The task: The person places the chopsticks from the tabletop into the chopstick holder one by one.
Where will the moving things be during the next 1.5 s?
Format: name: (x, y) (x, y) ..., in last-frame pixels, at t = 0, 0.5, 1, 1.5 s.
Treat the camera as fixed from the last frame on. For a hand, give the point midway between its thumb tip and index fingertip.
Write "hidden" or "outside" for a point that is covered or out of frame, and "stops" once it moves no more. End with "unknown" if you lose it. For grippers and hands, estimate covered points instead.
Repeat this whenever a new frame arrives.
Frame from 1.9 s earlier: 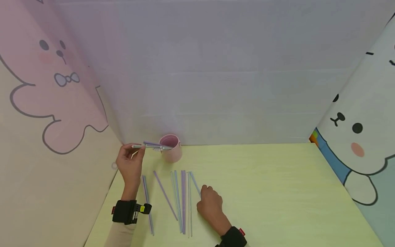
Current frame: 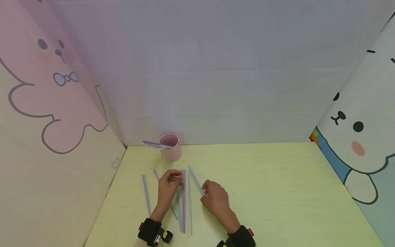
blue chopstick: (203, 193) (196, 191) (194, 189) (181, 178)
left hand: (181, 175) (186, 175) (184, 173) (172, 163)
right hand: (204, 194) (198, 192) (194, 191) unknown

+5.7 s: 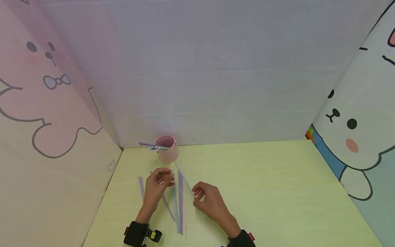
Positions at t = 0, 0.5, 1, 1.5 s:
pale green chopstick: (191, 190) (189, 189) (187, 188) (180, 178)
left hand: (171, 174) (178, 175) (177, 172) (168, 163)

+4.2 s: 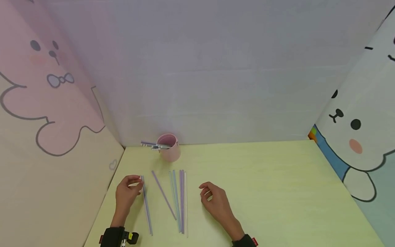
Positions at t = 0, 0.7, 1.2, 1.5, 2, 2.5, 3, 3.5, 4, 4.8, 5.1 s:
pink chopstick: (146, 205) (143, 205) (138, 207) (137, 210) (138, 209) (139, 206) (139, 181) (132, 153) (130, 139) (151, 147) hidden
left hand: (141, 180) (139, 195) (137, 200) (138, 204) (139, 204) (140, 195) (136, 171) (131, 150) (129, 137) (137, 148) (136, 160)
right hand: (200, 193) (200, 190) (198, 191) (196, 192) (197, 192) (197, 199) (195, 193) (191, 180) (188, 176) (186, 187) (185, 189)

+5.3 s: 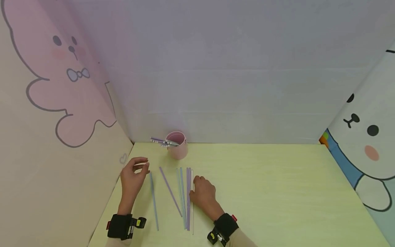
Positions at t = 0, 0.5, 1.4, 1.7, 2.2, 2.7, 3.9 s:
white chopstick: (193, 202) (202, 196) (207, 198) (207, 198) (202, 192) (190, 186) (176, 170)
left hand: (147, 162) (150, 170) (165, 176) (172, 179) (182, 180) (176, 171) (159, 155)
right hand: (192, 187) (201, 190) (205, 192) (203, 191) (197, 186) (188, 182) (189, 184)

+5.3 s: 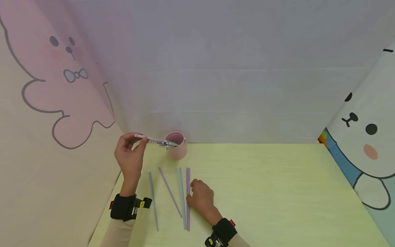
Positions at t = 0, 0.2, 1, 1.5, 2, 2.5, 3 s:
purple chopstick: (189, 199) (192, 198) (205, 194) (203, 195) (193, 191) (192, 190) (179, 170)
left hand: (142, 138) (145, 139) (151, 153) (168, 172) (181, 175) (183, 172) (167, 156)
right hand: (190, 191) (191, 191) (205, 192) (200, 190) (191, 188) (190, 188) (200, 191)

